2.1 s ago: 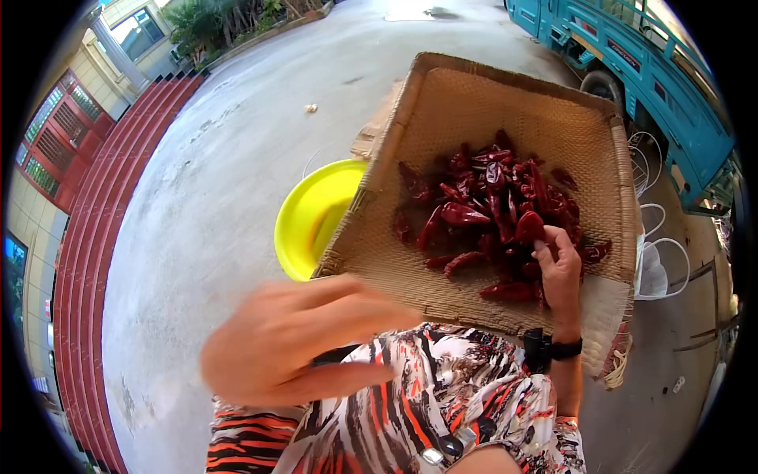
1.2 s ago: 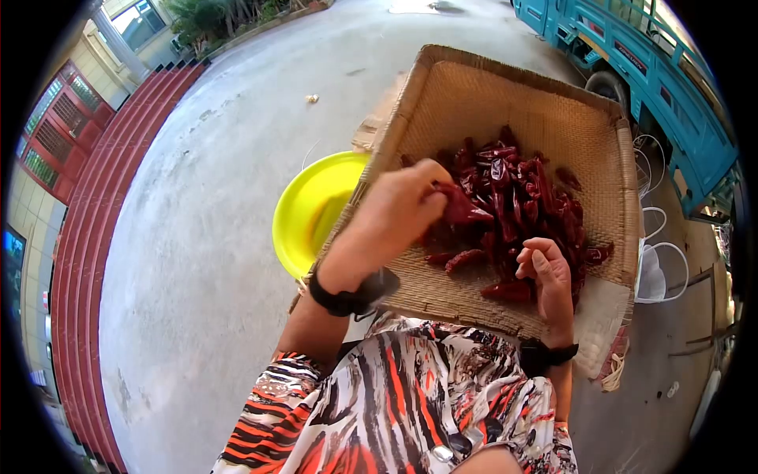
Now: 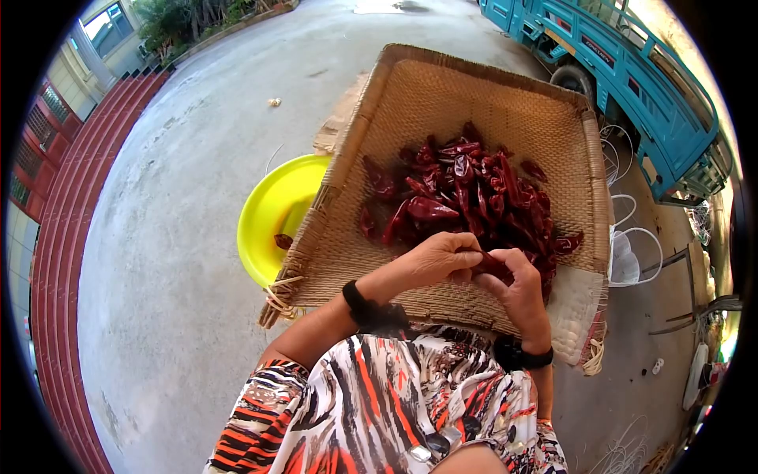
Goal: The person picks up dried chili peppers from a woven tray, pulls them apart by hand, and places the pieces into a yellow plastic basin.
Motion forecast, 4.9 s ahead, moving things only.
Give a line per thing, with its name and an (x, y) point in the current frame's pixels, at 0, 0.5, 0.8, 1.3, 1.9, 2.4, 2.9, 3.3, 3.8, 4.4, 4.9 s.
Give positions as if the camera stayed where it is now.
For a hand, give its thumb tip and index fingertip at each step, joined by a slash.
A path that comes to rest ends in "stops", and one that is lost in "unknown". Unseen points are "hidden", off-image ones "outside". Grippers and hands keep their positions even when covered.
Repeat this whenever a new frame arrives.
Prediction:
dried red chili: (491, 268) (303, 161) hidden hidden hidden hidden hidden hidden hidden hidden hidden
dried red chili: hidden hidden hidden (471, 254) (295, 198) hidden hidden hidden hidden hidden hidden
dried red chili: hidden hidden hidden hidden hidden (495, 228) (477, 253) hidden hidden hidden hidden
dried red chili: hidden hidden hidden hidden hidden hidden hidden hidden (492, 216) (472, 241) hidden
left hand: (480, 259)/(477, 264) (302, 158)/(291, 154) (399, 210)/(394, 189) (459, 240)/(460, 248) (289, 165)/(273, 146) (454, 248)/(456, 225) (472, 241)/(468, 249) (343, 160)/(332, 159) (456, 221)/(452, 199) (454, 231)/(454, 234) (346, 180)/(334, 169)
right hand: (481, 276)/(492, 253) (486, 262)/(489, 247) (470, 263)/(470, 236) (479, 262)/(481, 245) (492, 254)/(497, 239) (507, 243)/(509, 233) (488, 256)/(486, 243) (492, 230)/(501, 212) (523, 223)/(517, 217) (498, 231)/(490, 225) (514, 210)/(523, 192)

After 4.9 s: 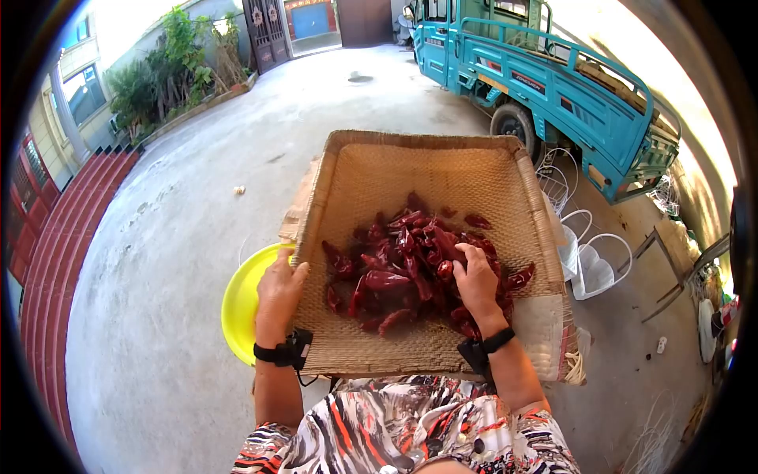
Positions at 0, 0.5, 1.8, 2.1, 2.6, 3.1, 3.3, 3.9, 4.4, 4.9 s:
dried red chili: (448, 245) (410, 301) (420, 292) (411, 292) hidden hidden hidden hidden hidden hidden
dried red chili: hidden (420, 272) (420, 272) (420, 272) (423, 267) (388, 291) (319, 248) hidden hidden hidden
dried red chili: hidden hidden hidden hidden hidden hidden hidden (434, 301) (425, 312) (276, 264)
left hand: (306, 265)/(296, 256) (407, 287)/(411, 292) (421, 300)/(413, 284) (404, 283)/(401, 301) (332, 265)/(319, 244) (403, 285)/(401, 285) (329, 251)/(315, 244) (429, 317)/(434, 279) (420, 309)/(408, 298) (294, 273)/(279, 267)
right hand: (457, 263)/(462, 245) (423, 303)/(416, 292) (429, 296)/(427, 284) (430, 296)/(430, 288) (431, 271)/(438, 263) (416, 293)/(418, 278) (424, 291)/(438, 267) (431, 306)/(436, 288) (433, 305)/(426, 294) (441, 300)/(430, 296)

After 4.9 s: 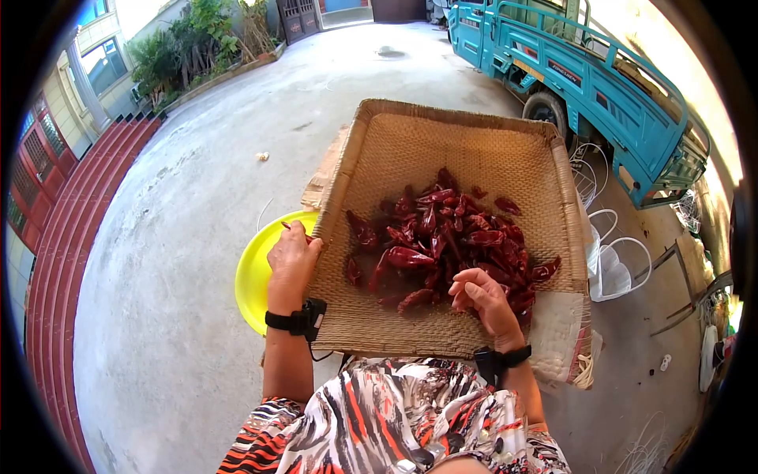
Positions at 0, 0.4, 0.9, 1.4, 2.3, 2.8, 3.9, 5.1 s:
dried red chili: (362, 231) (362, 231) (362, 231) (381, 249) (417, 285) (291, 212) hidden hidden
broad dried red chili: (410, 258) (410, 258) (410, 258) (410, 258) (410, 258) (410, 258) hidden (374, 219)
left hand: (317, 243)/(301, 235) (311, 247)/(307, 232) (317, 228)/(309, 209) (380, 256)/(377, 250) (407, 280)/(409, 268) (289, 221)/(280, 215) (411, 272)/(409, 274) (352, 216)/(357, 213)
right hand: (468, 284)/(457, 279) (461, 289)/(451, 284) (462, 289)/(451, 285) (460, 291)/(450, 286) (435, 269)/(430, 265) (460, 268)/(454, 262) (430, 276)/(427, 271) (429, 296)/(430, 284)

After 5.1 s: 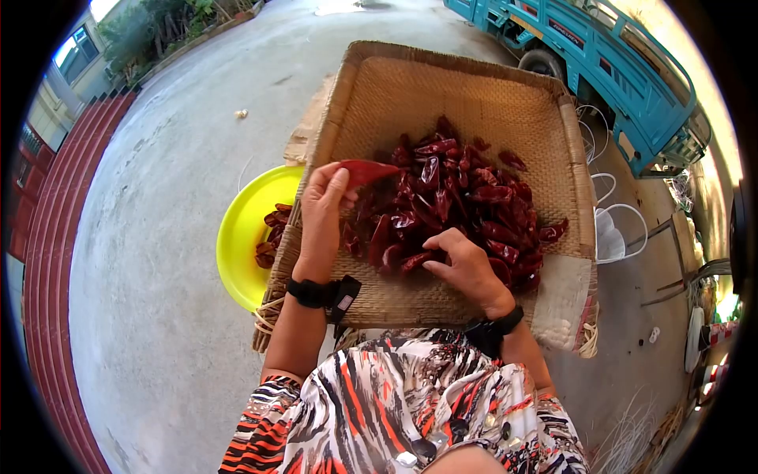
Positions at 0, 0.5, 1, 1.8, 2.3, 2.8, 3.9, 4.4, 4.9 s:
broad dried red chili: (367, 173) (274, 202) (274, 202) (274, 202) (274, 202) (274, 202) (274, 202) hidden hidden
curved dried red chili: (418, 260) (412, 245) (422, 236) hidden hidden hidden hidden hidden hidden
long dried red chili: hidden hidden hidden (427, 230) (437, 221) (308, 149) hidden hidden hidden
dried red chili: hidden hidden hidden (393, 253) (394, 253) (395, 253) (386, 175) (251, 211) hidden
dried red chili: hidden hidden hidden (377, 241) (377, 241) (377, 241) (377, 241) (379, 247) (400, 218)
left hand: (341, 170)/(347, 166) (396, 213)/(394, 194) (409, 225)/(410, 225) (349, 182)/(351, 177) (414, 249)/(415, 240) (320, 172)/(326, 170) (380, 195)/(382, 199) (263, 179)/(273, 176) (389, 207)/(389, 207)
right hand: (431, 260)/(432, 246) (434, 248)/(436, 243) (432, 248)/(435, 244) (430, 250)/(433, 244) (426, 241)/(422, 233) (404, 261)/(392, 240) (415, 216)/(418, 198) (395, 241)/(381, 229) (398, 227)/(397, 217)

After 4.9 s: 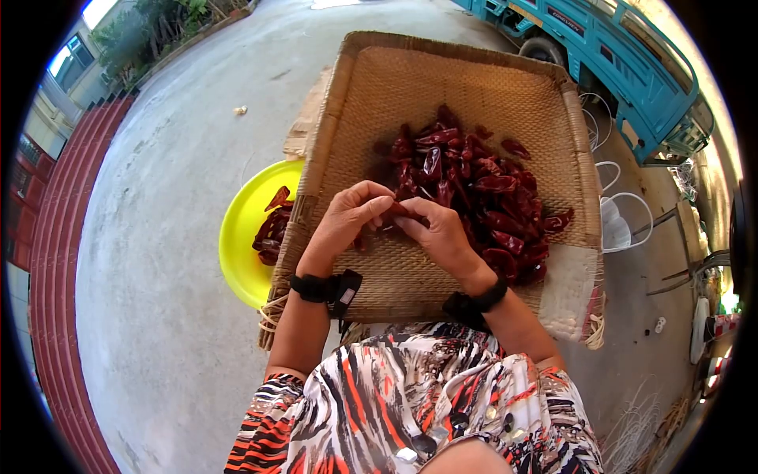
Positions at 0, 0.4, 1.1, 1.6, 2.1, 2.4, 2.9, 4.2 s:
dried red chili: (399, 211) (280, 163) hidden hidden hidden hidden hidden hidden
small dried red chili: (351, 231) (351, 231) (374, 229) (392, 227) (393, 194) hidden hidden hidden
left hand: (388, 200)/(389, 200) (279, 172)/(270, 165) (361, 234)/(357, 212) (400, 244)/(405, 226) (388, 205)/(389, 196) (274, 166)/(287, 159) (372, 215)/(363, 205) (347, 175)/(349, 169)
right hand: (398, 220)/(397, 210) (447, 187)/(444, 175) (419, 213)/(414, 205) (404, 225)/(407, 210) (424, 207)/(423, 201) (429, 206)/(424, 200) (423, 213)/(417, 205) (446, 199)/(444, 191)

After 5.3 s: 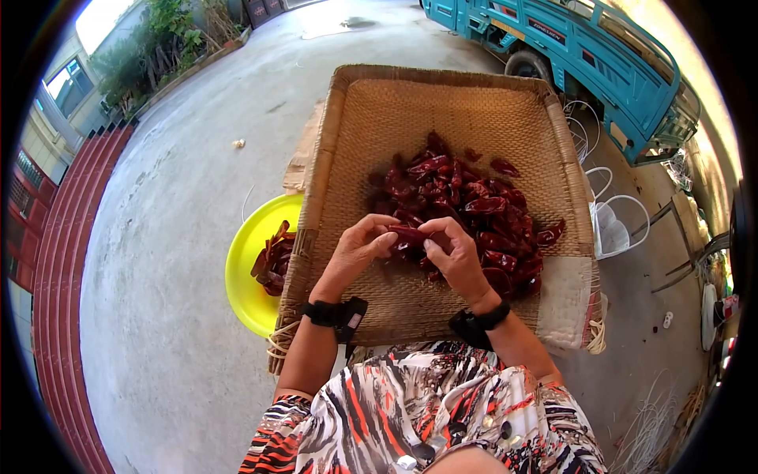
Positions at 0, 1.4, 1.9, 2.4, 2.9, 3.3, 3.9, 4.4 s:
broad dried red chili: hidden (417, 220) (414, 251) (409, 242) (291, 192) hidden hidden hidden
dried red chili: hidden hidden hidden hidden (493, 278) (491, 279) (423, 258) (404, 227)
left hand: (392, 233)/(395, 226) (397, 238)/(399, 231) (406, 262)/(408, 250) (399, 249)/(401, 240) (295, 208)/(300, 197) (288, 209)/(296, 201) (415, 263)/(414, 253) (377, 227)/(382, 219)
right hand: (430, 241)/(426, 228) (426, 232)/(427, 230) (421, 237)/(420, 232) (424, 236)/(421, 236) (487, 253)/(488, 240) (501, 278)/(503, 267) (428, 264)/(429, 255) (469, 240)/(472, 227)

